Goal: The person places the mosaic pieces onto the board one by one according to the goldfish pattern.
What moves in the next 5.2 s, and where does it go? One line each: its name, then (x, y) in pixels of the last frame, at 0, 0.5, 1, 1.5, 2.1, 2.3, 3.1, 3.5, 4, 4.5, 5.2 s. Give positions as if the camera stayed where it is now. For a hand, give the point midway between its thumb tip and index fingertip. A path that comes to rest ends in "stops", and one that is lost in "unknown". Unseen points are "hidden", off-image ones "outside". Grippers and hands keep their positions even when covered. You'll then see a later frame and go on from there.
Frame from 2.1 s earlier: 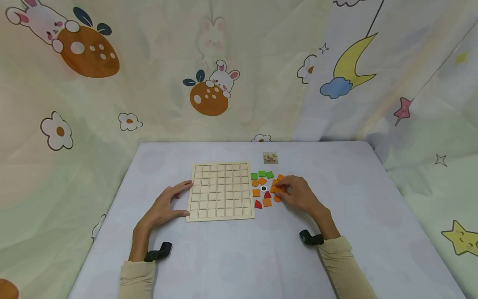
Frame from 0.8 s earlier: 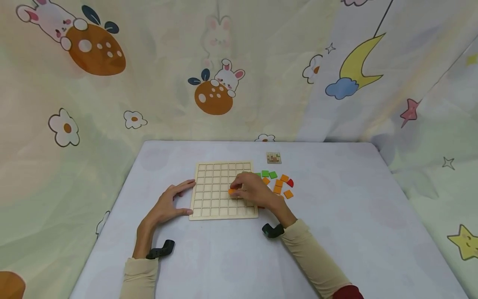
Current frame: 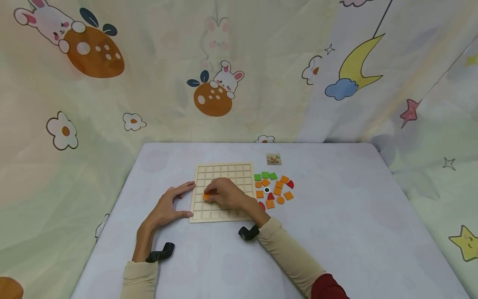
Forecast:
orange hexagonal mosaic piece: (258, 184) (258, 184) (258, 184) (258, 184) hidden hidden (259, 185) (260, 184) (253, 181) (242, 181) (224, 183)
right hand: (205, 199) (199, 199) (197, 198) (206, 195) (246, 184) (254, 183) (259, 186) (259, 185) (253, 182) (243, 182) (225, 184)

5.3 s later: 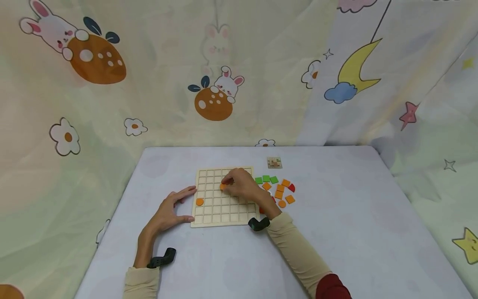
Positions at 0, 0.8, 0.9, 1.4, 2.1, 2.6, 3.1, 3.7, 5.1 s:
orange hexagonal mosaic piece: (223, 187) (204, 187) (203, 188) stops
right hand: (223, 187) (204, 187) (203, 187) (202, 188) (201, 186) (210, 187) (243, 185) (273, 193) (282, 207)

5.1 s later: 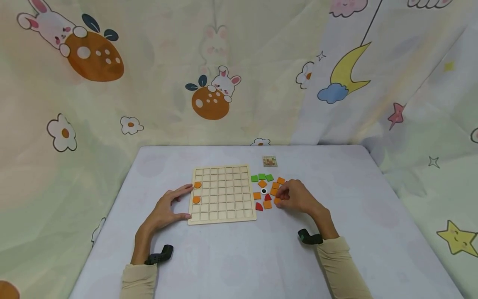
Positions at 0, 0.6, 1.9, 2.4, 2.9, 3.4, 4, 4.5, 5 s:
orange hexagonal mosaic piece: (277, 200) (270, 198) (246, 200) (233, 201) (221, 203) (209, 207) (205, 207) stops
right hand: (278, 203) (271, 199) (247, 202) (235, 204) (221, 206) (209, 208) (205, 208) (203, 208) (215, 201)

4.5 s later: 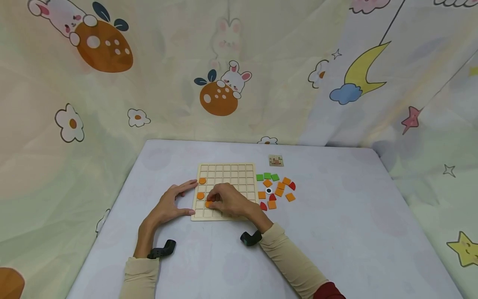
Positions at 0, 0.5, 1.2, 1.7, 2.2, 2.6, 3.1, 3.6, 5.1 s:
red quarter-circle mosaic piece: (273, 197) (273, 197) (273, 197) (273, 197) (273, 197) (272, 197) (272, 196) (272, 196) (268, 187)
right hand: (208, 205) (220, 199) (256, 184) (268, 186) (273, 194) (273, 198) (274, 198) (273, 199) (270, 187)

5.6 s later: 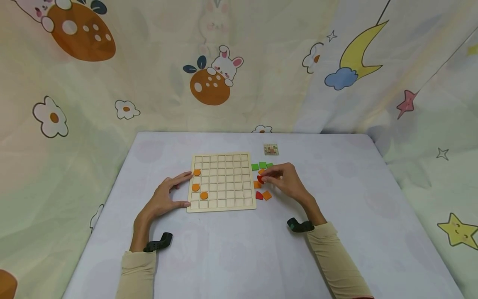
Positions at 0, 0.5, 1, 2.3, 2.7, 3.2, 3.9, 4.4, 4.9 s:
red quarter-circle mosaic piece: (260, 179) (251, 181) (232, 187) (213, 194) stops
right hand: (264, 179) (255, 182) (236, 187) (214, 193) (214, 194) (212, 198) (213, 196) (225, 190) (260, 180)

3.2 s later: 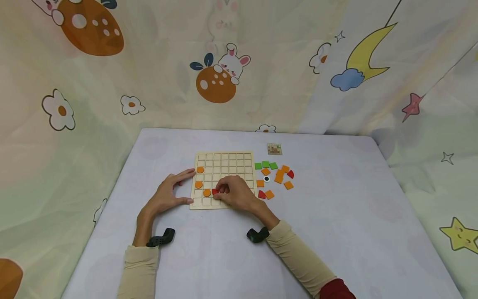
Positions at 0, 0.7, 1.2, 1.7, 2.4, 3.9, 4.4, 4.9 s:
round black-and-white eye piece: (267, 179) (267, 179) (267, 179) (267, 179) (267, 180) (265, 179) (261, 179) (252, 181)
right hand: (216, 196) (217, 193) (229, 188) (264, 179) (267, 181) (265, 181) (262, 181) (253, 182)

